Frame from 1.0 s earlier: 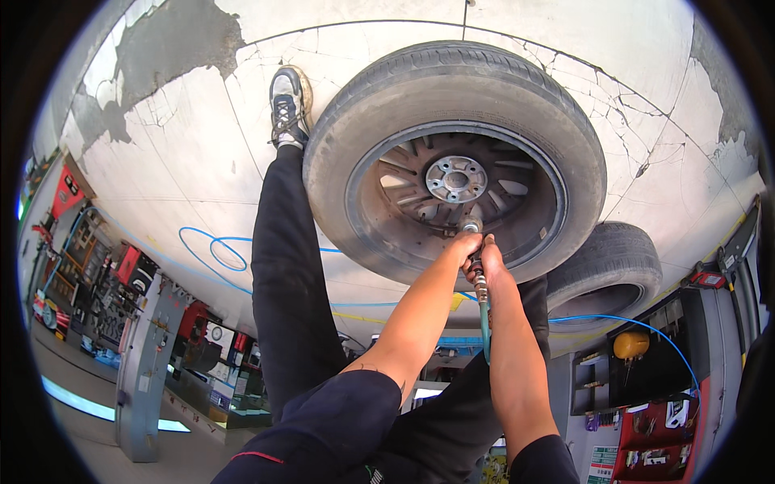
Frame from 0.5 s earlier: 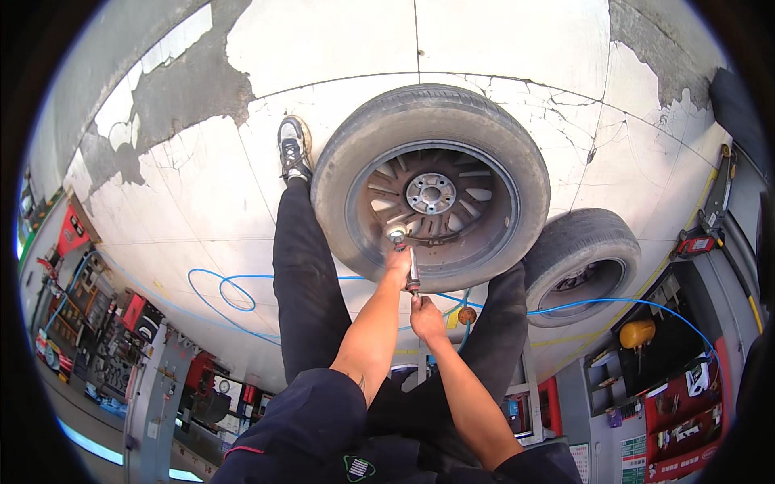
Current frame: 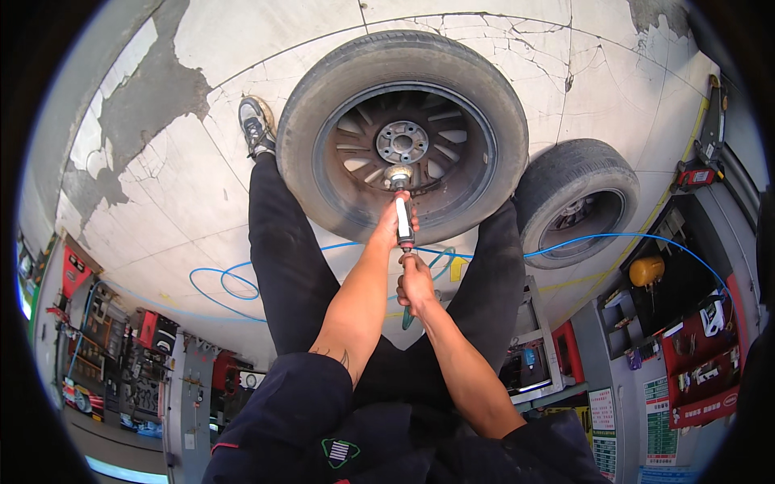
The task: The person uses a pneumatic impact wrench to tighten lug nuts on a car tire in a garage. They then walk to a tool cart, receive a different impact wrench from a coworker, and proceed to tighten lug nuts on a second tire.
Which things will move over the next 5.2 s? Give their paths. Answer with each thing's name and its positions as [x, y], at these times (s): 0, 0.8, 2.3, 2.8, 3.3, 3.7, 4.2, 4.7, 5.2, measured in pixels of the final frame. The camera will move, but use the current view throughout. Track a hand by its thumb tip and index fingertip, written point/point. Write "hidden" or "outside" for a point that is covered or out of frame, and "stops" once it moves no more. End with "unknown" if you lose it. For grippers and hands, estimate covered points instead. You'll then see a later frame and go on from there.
pneumatic tool with round brush head: [403, 213] [375, 214] outside [409, 439] [369, 400] [389, 392] [430, 303] [450, 253] [445, 292]
blue air hose: [569, 242] [569, 242] [569, 242] [569, 242] [569, 242] [569, 242] [569, 242] [569, 242] [450, 324]
teal air hose with orange ball: [409, 315] [456, 305] [394, 433] [347, 436] [371, 433] [384, 414] [383, 342] [405, 287] [396, 323]
left hand: [408, 192]/[408, 199] [371, 173]/[372, 182] outside/[435, 468] [440, 427]/[425, 416] [373, 368]/[367, 373] [380, 371]/[379, 377] [412, 312]/[408, 317] [431, 264]/[429, 256] [435, 307]/[427, 295]
right hand: [407, 257]/[399, 263] [402, 287]/[401, 268] [355, 473]/[362, 449] [348, 453]/[359, 435] [348, 436]/[363, 422] [373, 420]/[381, 407] [402, 354]/[398, 351] [475, 253]/[473, 243] [437, 292]/[427, 282]

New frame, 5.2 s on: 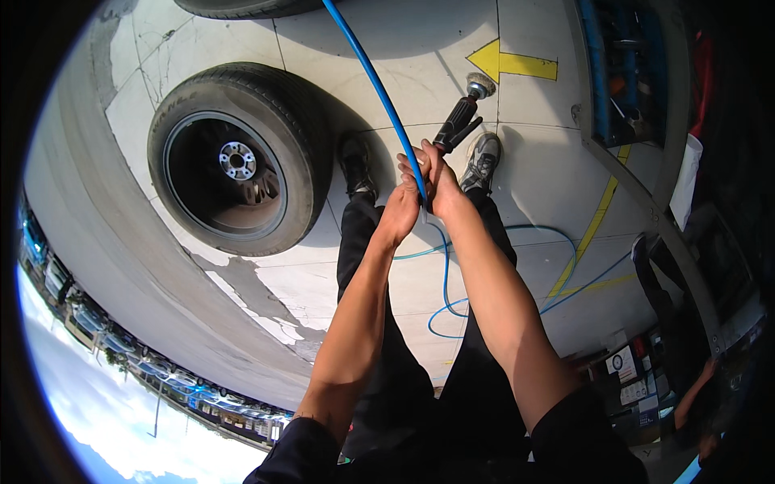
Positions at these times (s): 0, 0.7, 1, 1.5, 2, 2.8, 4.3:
pneumatic tool with round brush head: [459, 119] [620, 335] [586, 483] [496, 435] [351, 432] [393, 438] [517, 359]
blue air hose: [414, 169] [255, 238] [233, 193] stops
teal air hose with orange ball: [442, 246] [490, 220] [621, 339] [500, 379] [415, 379] [472, 358] [506, 369]
left hand: [409, 171]/[425, 163] [271, 226]/[278, 232] [208, 222]/[205, 214] [318, 267]/[317, 256] [544, 337]/[540, 323] [639, 315]/[639, 315] [519, 372]/[515, 359]
right hand: [425, 142]/[407, 152] [615, 317]/[607, 320] [593, 467]/[597, 455] [491, 429]/[484, 428] [359, 427]/[358, 426] [389, 436]/[401, 434] [513, 373]/[515, 363]

